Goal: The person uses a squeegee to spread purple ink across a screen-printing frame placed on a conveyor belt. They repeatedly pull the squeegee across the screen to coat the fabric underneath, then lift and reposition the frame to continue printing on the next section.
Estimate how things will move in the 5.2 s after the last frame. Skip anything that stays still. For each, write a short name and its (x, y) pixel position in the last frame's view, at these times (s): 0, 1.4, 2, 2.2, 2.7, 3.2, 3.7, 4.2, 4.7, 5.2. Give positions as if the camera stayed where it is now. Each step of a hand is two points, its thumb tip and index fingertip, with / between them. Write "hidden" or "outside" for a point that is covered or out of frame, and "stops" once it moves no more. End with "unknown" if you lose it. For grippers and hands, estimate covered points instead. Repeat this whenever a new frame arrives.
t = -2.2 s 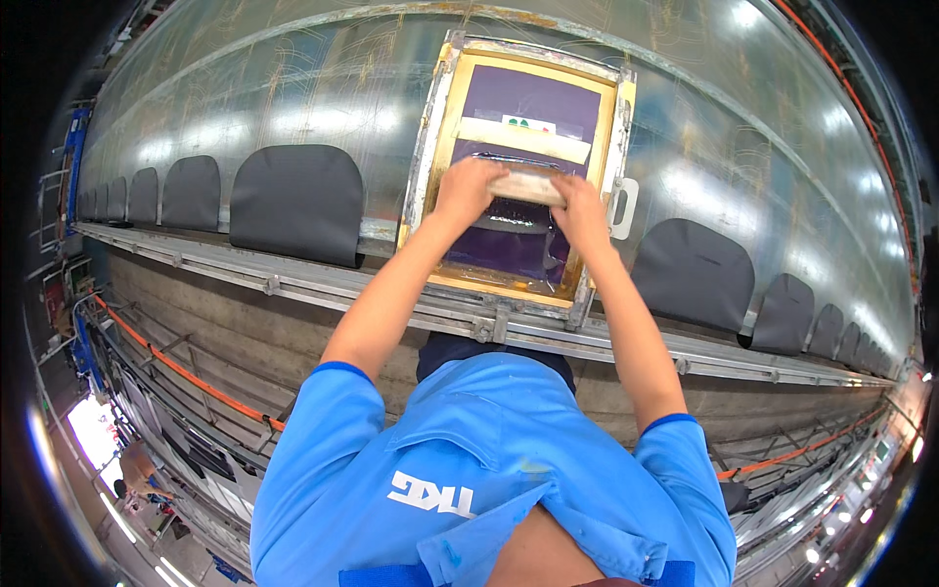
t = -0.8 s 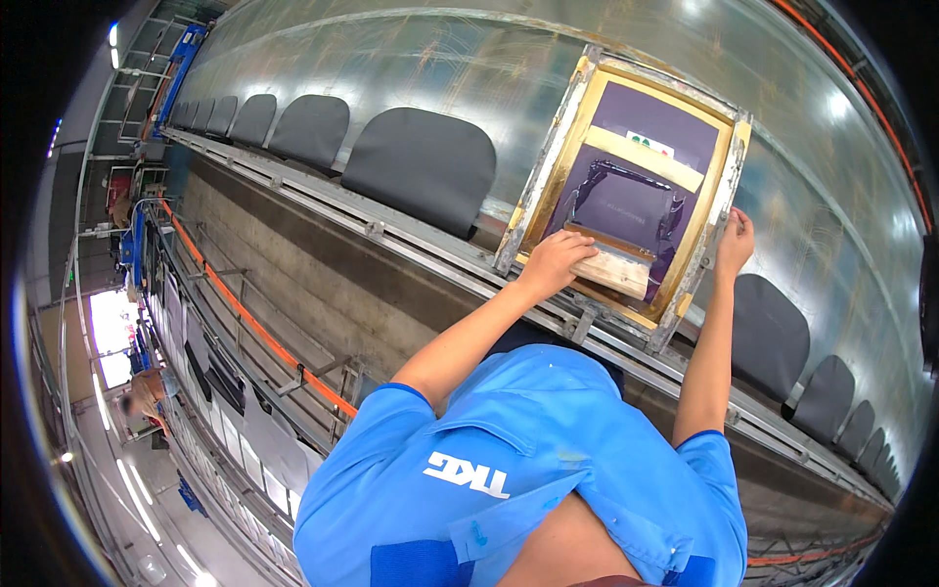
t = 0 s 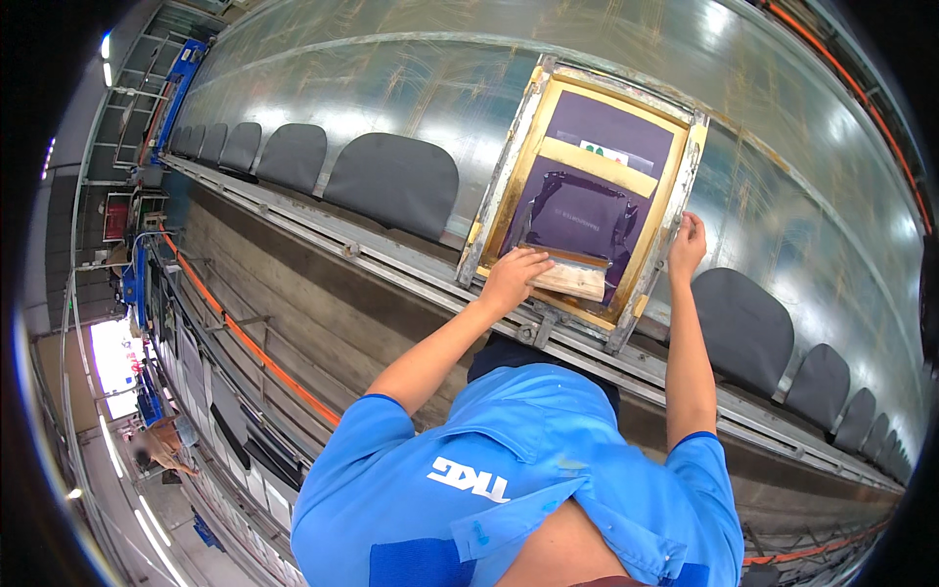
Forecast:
wooden squeegee: (563, 276) (587, 234) (591, 215) (569, 270) (558, 276) (444, 228) (387, 217) (415, 155) (412, 178) (406, 191)
screen-printing frame with purple mesh: (587, 194) (591, 200) (591, 200) (591, 200) (590, 202) (464, 150) (428, 146) stops
left hand: (525, 282)/(551, 262) (549, 225)/(569, 218) (555, 210)/(574, 200) (534, 258)/(554, 250) (520, 274)/(543, 256) (415, 229)/(436, 212) (359, 229)/(374, 209) (389, 163)/(404, 152) (388, 181)/(402, 166) (384, 185)/(397, 176)
right hand: (686, 218)/(685, 216) (613, 258)/(616, 233) (617, 245)/(619, 222) (595, 296)/(600, 270) (692, 212)/(694, 211) (567, 153)/(572, 154) (517, 145)/(524, 145) (440, 156)/(455, 139) (432, 194)/(433, 172) (428, 209)/(429, 187)

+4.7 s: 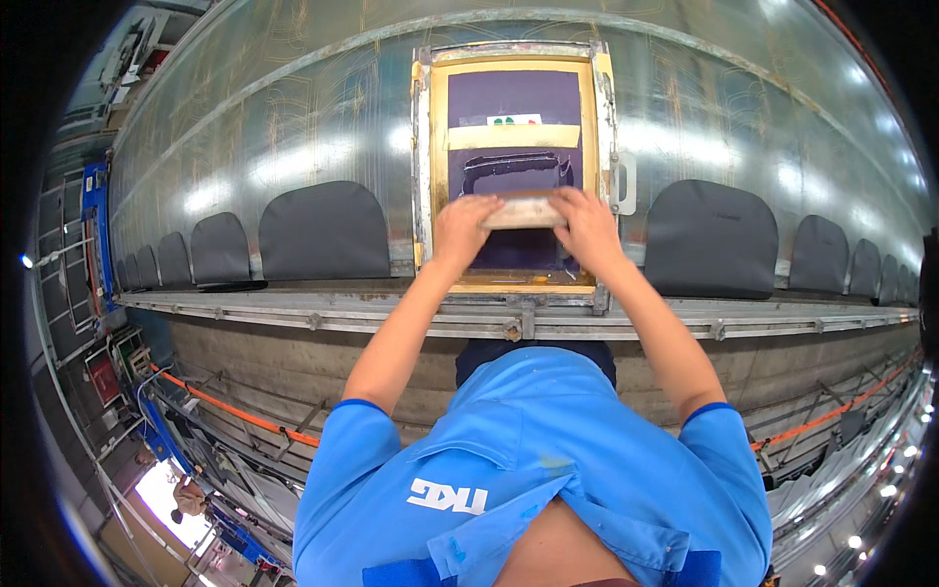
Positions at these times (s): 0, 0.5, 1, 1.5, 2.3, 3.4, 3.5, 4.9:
wooden squeegee: (524, 213) (521, 231) (522, 241) (514, 253) (347, 263) (337, 188) (344, 200) (327, 257)
screen-printing frame with purple mesh: (514, 166) (514, 166) (514, 166) (510, 172) (335, 183) (331, 184) (331, 184) (320, 190)
left hand: (484, 224)/(501, 202) (482, 231)/(498, 215) (483, 242)/(500, 228) (480, 267)/(492, 242) (329, 281)/(332, 259) (317, 204)/(322, 187) (322, 211)/(329, 197) (312, 271)/(311, 251)
right hand: (562, 226)/(554, 200) (558, 243)/(552, 218) (553, 253)/(554, 226) (622, 134)/(625, 130) (431, 147)/(435, 141) (368, 199)/(359, 177) (374, 212)/(364, 188) (403, 137)/(409, 132)

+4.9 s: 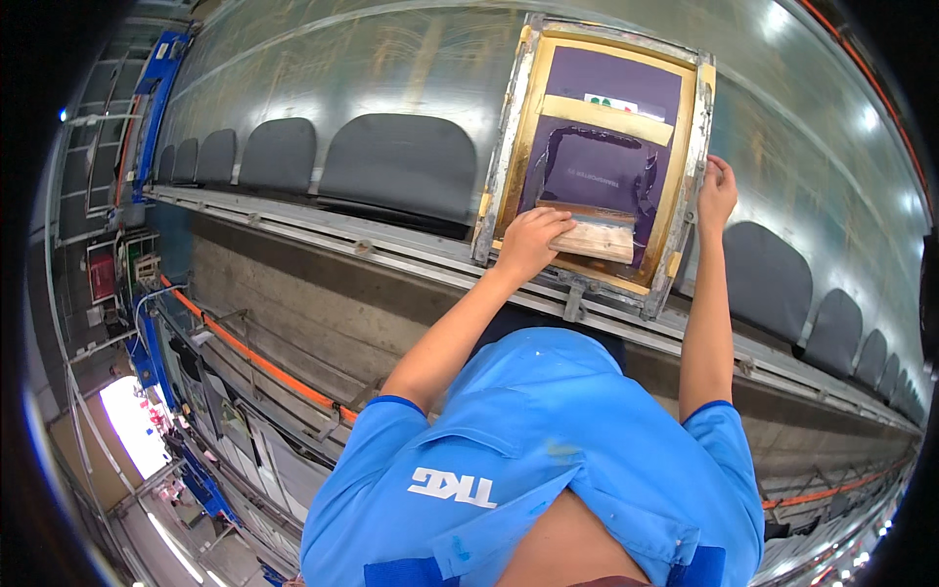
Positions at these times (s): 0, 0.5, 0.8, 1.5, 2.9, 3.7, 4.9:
wooden squeegee: (588, 236) (434, 194) (418, 228) (429, 184) (433, 194) (308, 178) (303, 167)
screen-printing frame with purple mesh: (599, 158) (447, 122) (450, 133) (440, 129) (441, 132) (324, 126) (312, 123)
left hand: (552, 242)/(570, 220) (407, 210)/(419, 188) (392, 232)/(407, 213) (401, 183)/(417, 170) (409, 197)/(421, 181) (296, 192)/(300, 173) (291, 169)/(297, 155)
right hand: (705, 162)/(703, 158) (552, 120)/(553, 116) (543, 127)/(547, 122) (456, 203)/(456, 173) (531, 153)/(540, 145) (401, 99)/(405, 98) (317, 175)/(316, 154)

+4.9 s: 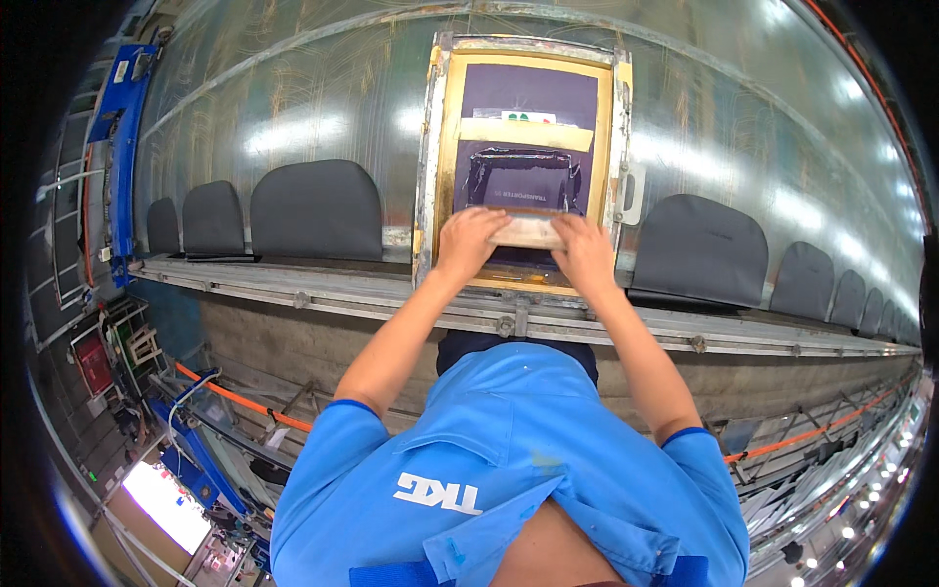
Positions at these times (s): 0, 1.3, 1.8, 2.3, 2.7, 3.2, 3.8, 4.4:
wooden squeegee: (525, 230) (522, 239) (482, 239) (335, 230) (337, 252) (338, 208) stops
screen-printing frame with purple mesh: (524, 164) (519, 170) (479, 153) (336, 162) (356, 161) (342, 159) stops
left hand: (491, 230)/(508, 212) (490, 240)/(510, 224) (450, 254)/(462, 230) (314, 246)/(321, 224) (315, 255)/(325, 239) (317, 212)/(325, 197) stops
right hand: (560, 245)/(556, 216) (617, 182)/(630, 168) (601, 134)/(601, 131) (426, 131)/(431, 127) (429, 141)/(442, 128) (363, 218)/(357, 195) (364, 228)/(356, 205) (367, 224)/(360, 202)

